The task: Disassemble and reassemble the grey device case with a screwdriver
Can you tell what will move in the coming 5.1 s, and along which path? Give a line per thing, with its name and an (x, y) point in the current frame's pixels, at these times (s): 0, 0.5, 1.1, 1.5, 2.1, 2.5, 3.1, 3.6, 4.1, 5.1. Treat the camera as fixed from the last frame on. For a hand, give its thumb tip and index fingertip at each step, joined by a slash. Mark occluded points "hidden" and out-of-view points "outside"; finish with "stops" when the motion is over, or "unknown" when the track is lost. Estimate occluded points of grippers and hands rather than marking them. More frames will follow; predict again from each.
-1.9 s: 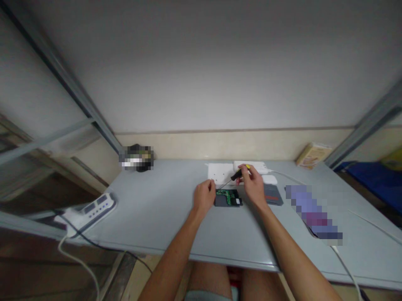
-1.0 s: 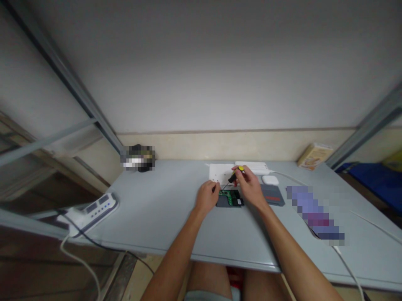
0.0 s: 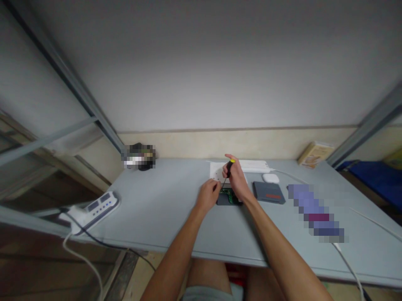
right hand: (231, 162)/(227, 162) (232, 159)/(224, 163) (229, 164)/(229, 166) (230, 166)/(229, 168) (233, 166)/(235, 169) (233, 166)/(234, 171) (240, 162)/(235, 166) (241, 162)/(232, 165) (239, 163)/(233, 165) (233, 167)/(235, 168)

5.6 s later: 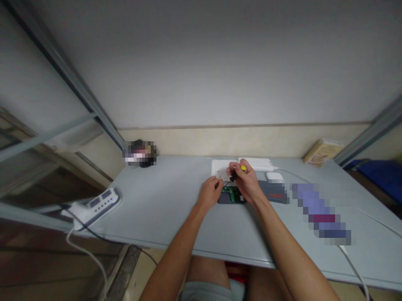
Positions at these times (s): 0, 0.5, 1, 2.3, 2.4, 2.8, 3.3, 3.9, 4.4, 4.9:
black and yellow screwdriver: (233, 177) (233, 176) (235, 177) (232, 175) (232, 176) (233, 177) (296, 170) (279, 200) (277, 201) (259, 207)
grey device case cover: (273, 192) (273, 192) (273, 192) (273, 192) (273, 192) (273, 192) (273, 192) (270, 193) (263, 197) (245, 201)
left hand: (222, 180)/(223, 189) (221, 180)/(223, 189) (222, 180)/(223, 189) (221, 180)/(222, 188) (221, 180)/(222, 188) (221, 180)/(222, 189) (221, 181)/(224, 188) (227, 204)/(229, 182) (227, 211)/(232, 192) (227, 212)/(228, 188)
right hand: (236, 165)/(239, 169) (238, 164)/(238, 166) (242, 161)/(241, 167) (239, 163)/(237, 163) (238, 164)/(237, 163) (233, 166)/(236, 166) (280, 164)/(276, 160) (273, 202)/(266, 191) (267, 202)/(258, 193) (250, 210)/(241, 199)

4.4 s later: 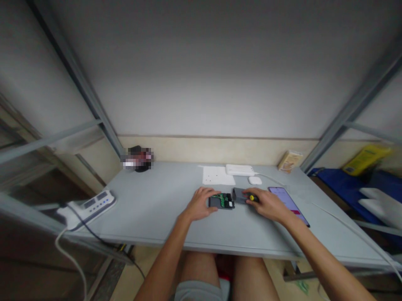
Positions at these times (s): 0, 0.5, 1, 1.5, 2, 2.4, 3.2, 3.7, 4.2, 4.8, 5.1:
black and yellow screwdriver: (256, 199) (242, 205) (238, 208) (255, 188) (231, 176) (231, 179) (232, 181) (233, 182) (243, 176) (255, 179) (253, 179)
grey device base with green circuit board: (221, 201) (216, 201) (218, 199) (220, 197) (222, 195) (223, 193) (223, 193) (223, 193) (223, 193) (227, 194) (227, 194)
grey device case cover: (246, 196) (231, 201) (225, 201) (225, 200) (222, 191) (223, 190) (223, 190) (223, 190) (223, 190) (227, 191) (227, 191)
left hand: (216, 210)/(221, 193) (216, 211)/(217, 190) (218, 215)/(217, 189) (220, 211)/(217, 195) (215, 188)/(213, 199) (209, 177)/(212, 181) (213, 179)/(215, 181) (215, 182)/(217, 183) (213, 178)/(214, 170) (228, 191)/(231, 186) (229, 192)/(232, 188)
right hand: (249, 200)/(242, 193) (235, 207)/(228, 199) (231, 210)/(223, 202) (260, 180)/(255, 176) (232, 176)/(235, 176) (233, 176)/(235, 178) (238, 176)/(237, 181) (238, 176)/(240, 180) (251, 173)/(253, 172) (264, 171)/(265, 168) (261, 171)/(263, 167)

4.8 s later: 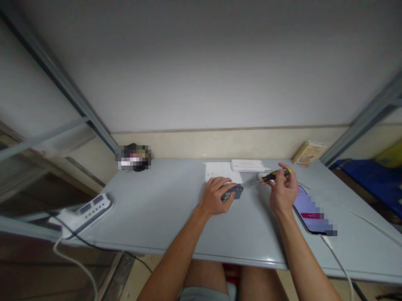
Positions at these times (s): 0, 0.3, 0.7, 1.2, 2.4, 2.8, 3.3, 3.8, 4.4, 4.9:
black and yellow screwdriver: (266, 178) (265, 178) (250, 174) (250, 170) (235, 173) (236, 174) (236, 174) (247, 175) (242, 177) (227, 178)
left hand: (234, 192)/(237, 186) (235, 193)/(239, 189) (234, 192)/(239, 190) (234, 193)/(240, 189) (216, 180)/(215, 175) (215, 179)/(215, 179) (216, 179)/(216, 180) (214, 182)/(221, 177) (218, 191)/(224, 181) (218, 191)/(223, 181)
right hand: (279, 169)/(279, 164) (275, 169)/(277, 163) (253, 168)/(248, 160) (260, 164)/(258, 167) (244, 170)/(243, 169) (243, 170)/(242, 169) (243, 170)/(242, 169) (259, 166)/(254, 167) (251, 169)/(249, 169) (229, 176)/(222, 168)

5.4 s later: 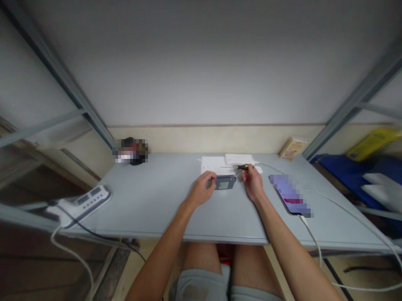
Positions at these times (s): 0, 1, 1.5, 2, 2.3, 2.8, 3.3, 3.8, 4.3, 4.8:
black and yellow screwdriver: (239, 167) (242, 169) (234, 167) (225, 167) (228, 167) (229, 168) (230, 167) (230, 169) (231, 170) (248, 172)
grey device base with green circuit board: (223, 183) (223, 193) hidden hidden hidden hidden hidden hidden hidden hidden
grey device case cover: (223, 180) (223, 198) (225, 183) stops
left hand: (213, 182)/(216, 182) (218, 204)/(218, 185) (219, 181)/(216, 187) (208, 169)/(211, 169) (209, 169)/(208, 163) (208, 169)/(209, 167) (209, 168)/(210, 168) (209, 169)/(210, 169) (211, 172)/(213, 172) (202, 181)/(207, 174)
right hand: (249, 161)/(246, 166) (252, 164)/(250, 170) (243, 164)/(242, 165) (232, 165)/(230, 163) (238, 165)/(234, 163) (239, 166)/(235, 164) (241, 166)/(237, 165) (241, 166)/(237, 165) (242, 167)/(238, 166) (261, 172)/(255, 173)

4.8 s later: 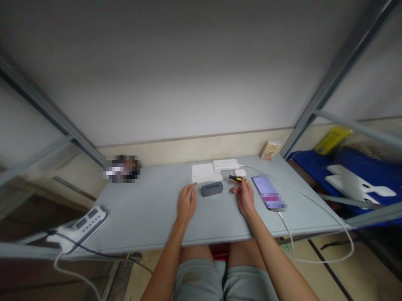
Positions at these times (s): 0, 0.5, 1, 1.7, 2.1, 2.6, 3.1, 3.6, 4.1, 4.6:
black and yellow screwdriver: (232, 177) (246, 197) (239, 188) (239, 182) (229, 174) (225, 163) (208, 171) (210, 174) (214, 175) (216, 177)
left hand: (193, 190)/(197, 183) (183, 212)/(188, 207) (206, 192)/(207, 184) (218, 188)/(219, 182) (217, 188)/(220, 182) (217, 190)/(220, 184) (203, 186)/(206, 178) (194, 178)/(196, 178) (196, 181)/(199, 181) (202, 185)/(203, 186)
right hand: (242, 177)/(238, 177) (261, 200)/(254, 198) (252, 189)/(248, 186) (250, 182)/(247, 180) (233, 173)/(229, 168) (232, 160)/(230, 161) (213, 169)/(212, 167) (218, 173)/(216, 169) (222, 172)/(219, 169) (223, 172)/(220, 170)

